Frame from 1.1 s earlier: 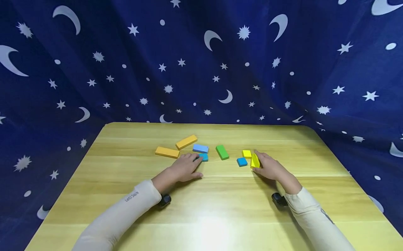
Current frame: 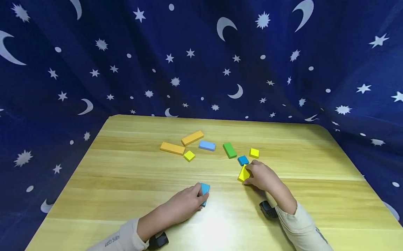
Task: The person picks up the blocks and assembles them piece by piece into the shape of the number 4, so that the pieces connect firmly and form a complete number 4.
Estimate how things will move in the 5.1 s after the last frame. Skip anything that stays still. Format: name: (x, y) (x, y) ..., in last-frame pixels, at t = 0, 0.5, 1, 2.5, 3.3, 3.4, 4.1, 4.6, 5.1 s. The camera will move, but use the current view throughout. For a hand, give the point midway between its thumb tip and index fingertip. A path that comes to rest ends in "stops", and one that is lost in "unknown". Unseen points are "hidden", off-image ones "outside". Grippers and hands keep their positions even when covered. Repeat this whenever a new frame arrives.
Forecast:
sky-blue rectangular block: (204, 194) (205, 197) (209, 201) (209, 204) stops
yellow rectangular block: (244, 174) (223, 179) (213, 179) (208, 183) stops
left hand: (210, 203) (212, 206) (216, 211) (216, 213) (215, 213) stops
right hand: (252, 181) (228, 183) (218, 184) (213, 185) stops

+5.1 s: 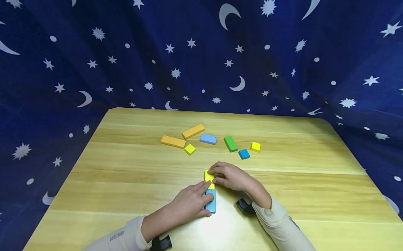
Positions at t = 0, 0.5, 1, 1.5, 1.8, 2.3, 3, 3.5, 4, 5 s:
small blue square block: (244, 154) (244, 154) (244, 154) (243, 154) (241, 157) (234, 160) (226, 161) (218, 163) (214, 164) (210, 166)
right hand: (215, 179) (225, 165) (242, 152) (247, 153) (245, 156) (238, 159) (233, 163) (224, 165) (221, 166) (217, 167)

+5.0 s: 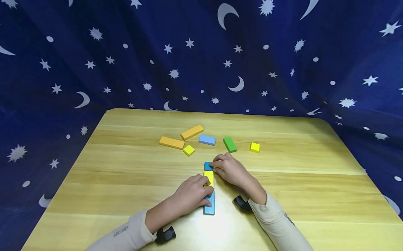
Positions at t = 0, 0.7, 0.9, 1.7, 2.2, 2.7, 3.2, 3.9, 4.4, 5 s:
green rectangular block: (230, 144) (230, 144) (230, 144) (230, 144) (230, 144) (230, 144) (230, 144) (230, 144) (229, 145) (229, 153)
left hand: (214, 204) (216, 202) (219, 202) (218, 196) stops
right hand: (216, 168) (215, 171) (214, 172) (215, 171) (215, 173) (215, 172) (216, 171) (222, 152) (229, 153) (235, 155)

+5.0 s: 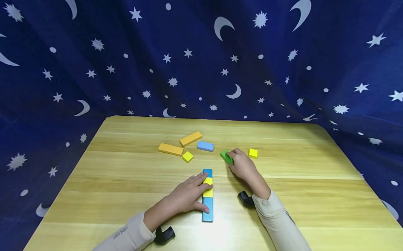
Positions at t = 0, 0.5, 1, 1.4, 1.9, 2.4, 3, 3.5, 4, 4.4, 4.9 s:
green rectangular block: (227, 158) (229, 168) (224, 175) (221, 174) stops
right hand: (233, 160) (236, 170) (232, 175) (228, 175) stops

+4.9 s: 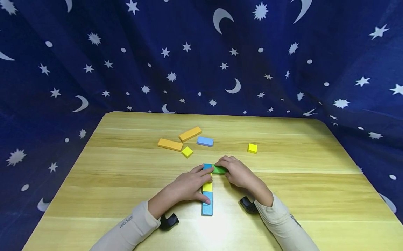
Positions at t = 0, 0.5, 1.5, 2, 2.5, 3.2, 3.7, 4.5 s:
long orange block: (190, 134) (190, 134) (190, 134) (190, 134) (188, 136) (208, 137) (217, 149) (208, 152)
periwinkle rectangular block: (205, 142) (205, 142) (205, 142) (205, 142) (205, 142) (205, 142) (205, 142) (195, 142)
right hand: (226, 171) (225, 171) (219, 167) (200, 139) (190, 135) (211, 136) (221, 147) (211, 152)

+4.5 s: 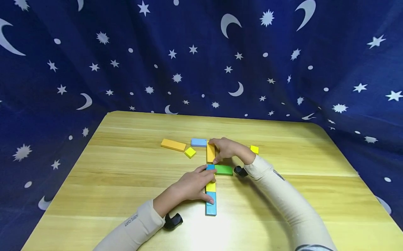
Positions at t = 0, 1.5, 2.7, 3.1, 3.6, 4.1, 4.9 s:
right hand: (214, 153) (214, 157) (212, 159) (228, 154) (251, 156) (223, 177) unknown

